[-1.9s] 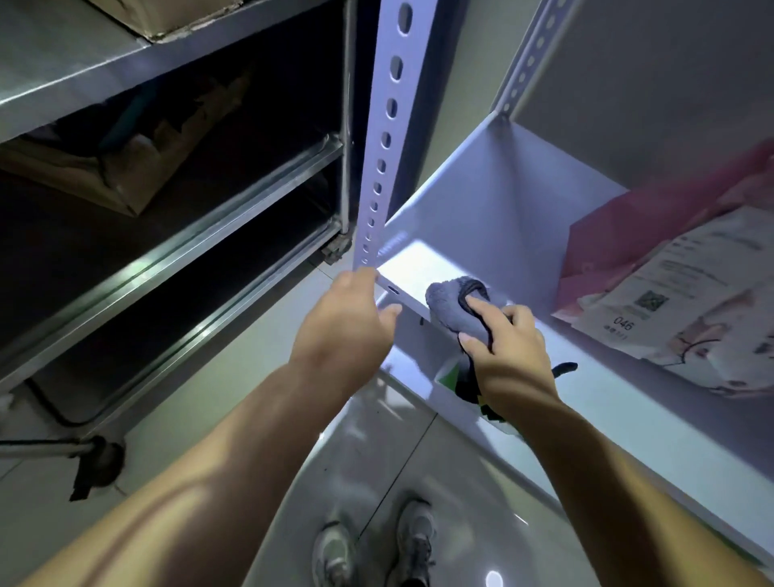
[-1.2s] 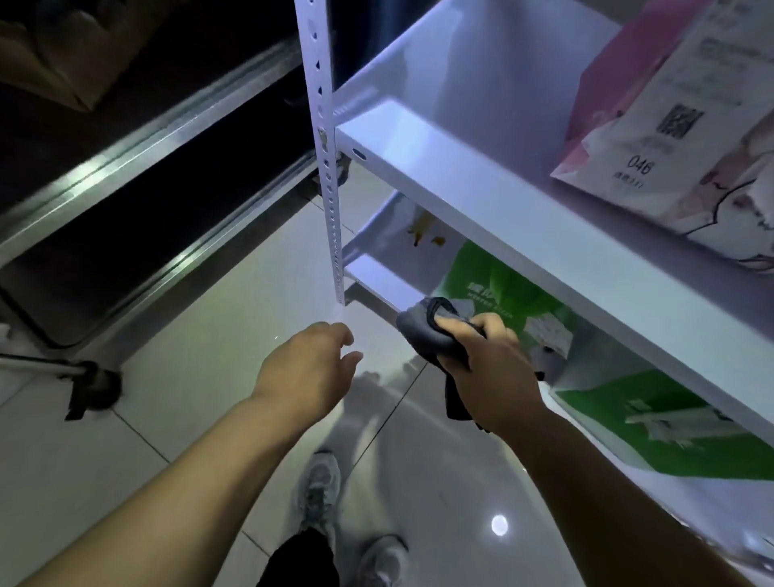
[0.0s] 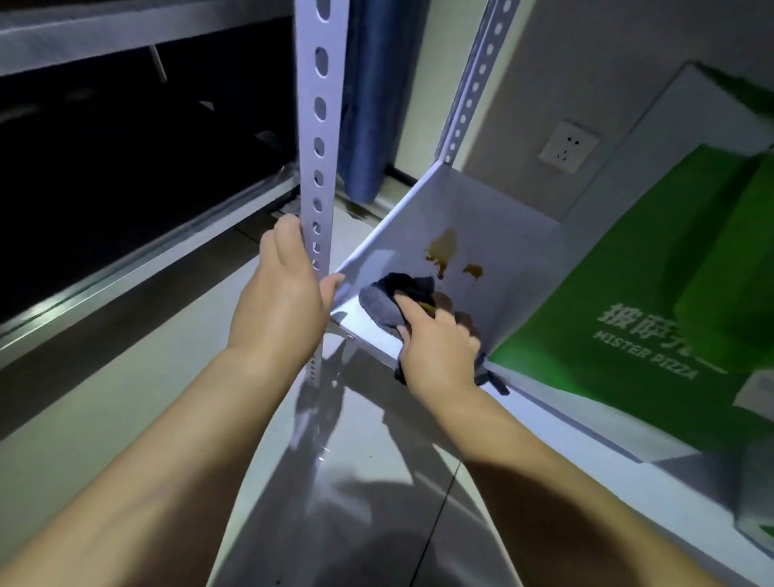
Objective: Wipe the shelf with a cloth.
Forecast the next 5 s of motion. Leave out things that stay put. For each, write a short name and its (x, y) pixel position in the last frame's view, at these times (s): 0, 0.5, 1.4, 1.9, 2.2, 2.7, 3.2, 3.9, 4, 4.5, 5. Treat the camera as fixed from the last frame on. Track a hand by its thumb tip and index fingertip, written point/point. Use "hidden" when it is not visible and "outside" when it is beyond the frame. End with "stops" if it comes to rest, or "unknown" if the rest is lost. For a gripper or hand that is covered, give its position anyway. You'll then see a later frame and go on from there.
dark grey cleaning cloth: (402, 309) (410, 274) (488, 277) (414, 276) (437, 238) (463, 224) (448, 230) (389, 263) (378, 282) (424, 382) (590, 479)
left hand: (338, 269)/(307, 234) (338, 265)/(313, 217) (341, 264)/(313, 211) (339, 265)/(314, 211) (338, 266)/(314, 210) (339, 267)/(314, 210) (336, 266)/(315, 208) (334, 266)/(313, 210) (332, 269)/(315, 211) (361, 353)/(357, 310) (548, 405)/(535, 377)
right hand: (406, 320)/(398, 288) (414, 292)/(417, 253) (472, 292)/(515, 268) (416, 291)/(426, 255) (435, 239)/(445, 216) (456, 230)/(478, 208) (456, 240)/(457, 215) (395, 276)/(388, 250) (386, 297)/(372, 273) (436, 397)/(419, 361) (607, 499)/(587, 447)

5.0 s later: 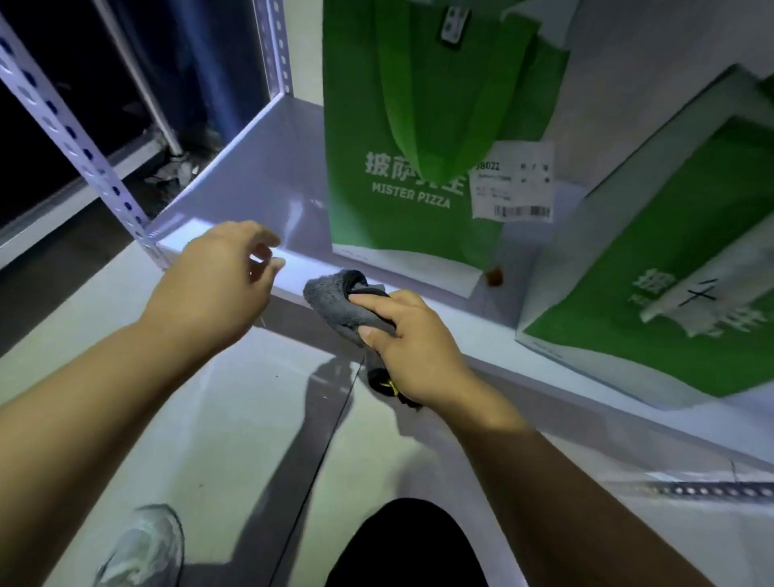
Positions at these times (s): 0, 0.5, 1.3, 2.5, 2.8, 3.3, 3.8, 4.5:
dark grey cleaning cloth: (352, 312) (425, 309) (380, 291) (465, 360) (493, 357) (567, 415) (630, 443) (607, 414)
green Mister Pizza bag with barcode label: (429, 139) (435, 135) (356, 100) (341, 150) stops
green Mister Pizza bag marked 14: (671, 266) (671, 266) (671, 266) (719, 260) (739, 262) (722, 267) (770, 260) (771, 267)
left hand: (281, 253)/(279, 236) (337, 224)/(315, 187) (251, 185)/(261, 179) (548, 289)/(536, 256) (588, 272)/(583, 254) (602, 271)/(592, 269) (659, 278)/(645, 277) (621, 299)/(613, 283)
right hand: (363, 323)/(350, 290) (436, 318)/(429, 285) (387, 301)/(383, 270) (467, 372)/(466, 334) (503, 382)/(495, 346) (581, 445)/(564, 403) (650, 472)/(635, 426) (622, 437)/(609, 394)

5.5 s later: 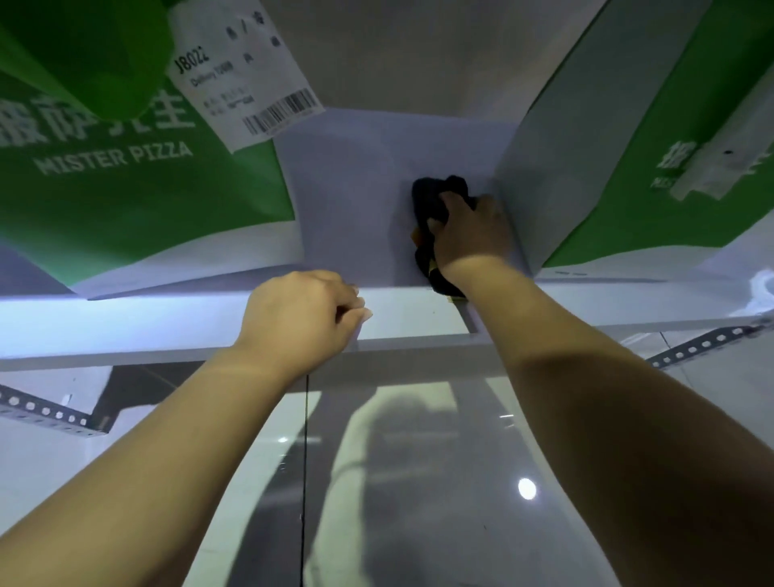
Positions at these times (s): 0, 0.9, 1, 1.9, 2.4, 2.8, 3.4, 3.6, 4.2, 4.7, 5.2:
dark grey cleaning cloth: (438, 224) (434, 262) (441, 256) (618, 349) (721, 339) (713, 330) (625, 309) (622, 311) (668, 314) outside (734, 293)
green Mister Pizza bag marked 14: (653, 145) (653, 145) (653, 145) (653, 145) (677, 120) (650, 119) (523, 81) (500, 106) (482, 142) stops
left hand: (365, 302)/(358, 308) (361, 302)/(358, 304) (359, 302)/(356, 304) (479, 306)/(469, 307) (626, 218)/(572, 170) (562, 196)/(584, 205) (434, 185)/(463, 184) (415, 192)/(423, 195) (581, 276)/(567, 266) (637, 267)/(613, 239) (630, 257)/(593, 257)
right hand: (436, 217)/(445, 197) (439, 267)/(440, 233) (438, 261)/(444, 228) (626, 345)/(620, 300) (732, 344)/(722, 298) (727, 332)/(716, 287) (638, 309)/(627, 269) (633, 309)/(624, 267) (686, 311)/(683, 271) outside (749, 282)/(755, 282)

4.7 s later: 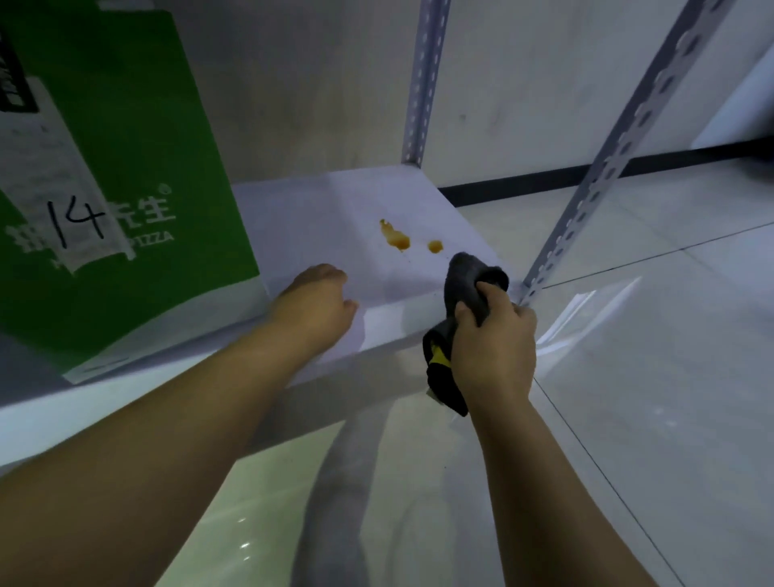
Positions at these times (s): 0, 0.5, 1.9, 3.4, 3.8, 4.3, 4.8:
dark grey cleaning cloth: (462, 315) (463, 294) (393, 219) (421, 236) (377, 239) (431, 249) (413, 317)
left hand: (353, 296)/(340, 273) (363, 285)/(343, 291) (358, 294)/(346, 264) (339, 336)/(334, 329) (339, 335)/(339, 324) (335, 336)/(334, 332) (321, 359)/(327, 357)
right hand: (468, 298)/(485, 276) (466, 283)/(478, 280) (389, 218)/(388, 204) (419, 235)/(421, 221) (378, 242)/(368, 224) (430, 247)/(428, 228) (418, 318)/(409, 295)

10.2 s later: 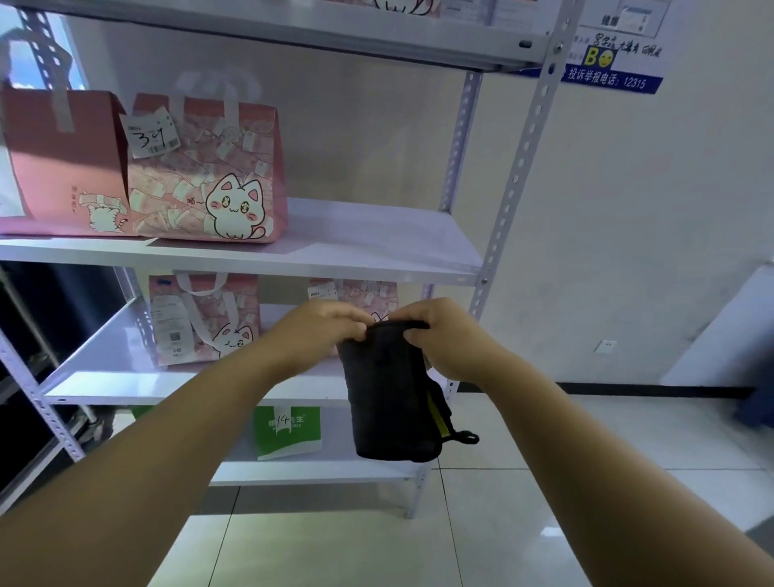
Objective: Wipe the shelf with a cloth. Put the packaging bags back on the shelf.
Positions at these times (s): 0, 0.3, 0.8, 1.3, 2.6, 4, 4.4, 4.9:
dark grey cleaning cloth: (392, 393) (403, 375) (390, 261) (402, 182) (407, 241) (449, 243) stops
left hand: (365, 325)/(379, 318) (363, 345)/(356, 324) (365, 223)/(361, 216) (376, 187)/(377, 178) (393, 247)/(398, 235) (389, 141)/(386, 140) (337, 76)/(333, 80) (210, 42)/(202, 48)
right hand: (409, 329)/(382, 330) (437, 302)/(412, 296) (452, 226)/(439, 223) (454, 181)/(443, 176) (419, 249)/(414, 245) (414, 125)/(418, 135) (399, 44)/(404, 61) (358, 3)/(366, 35)

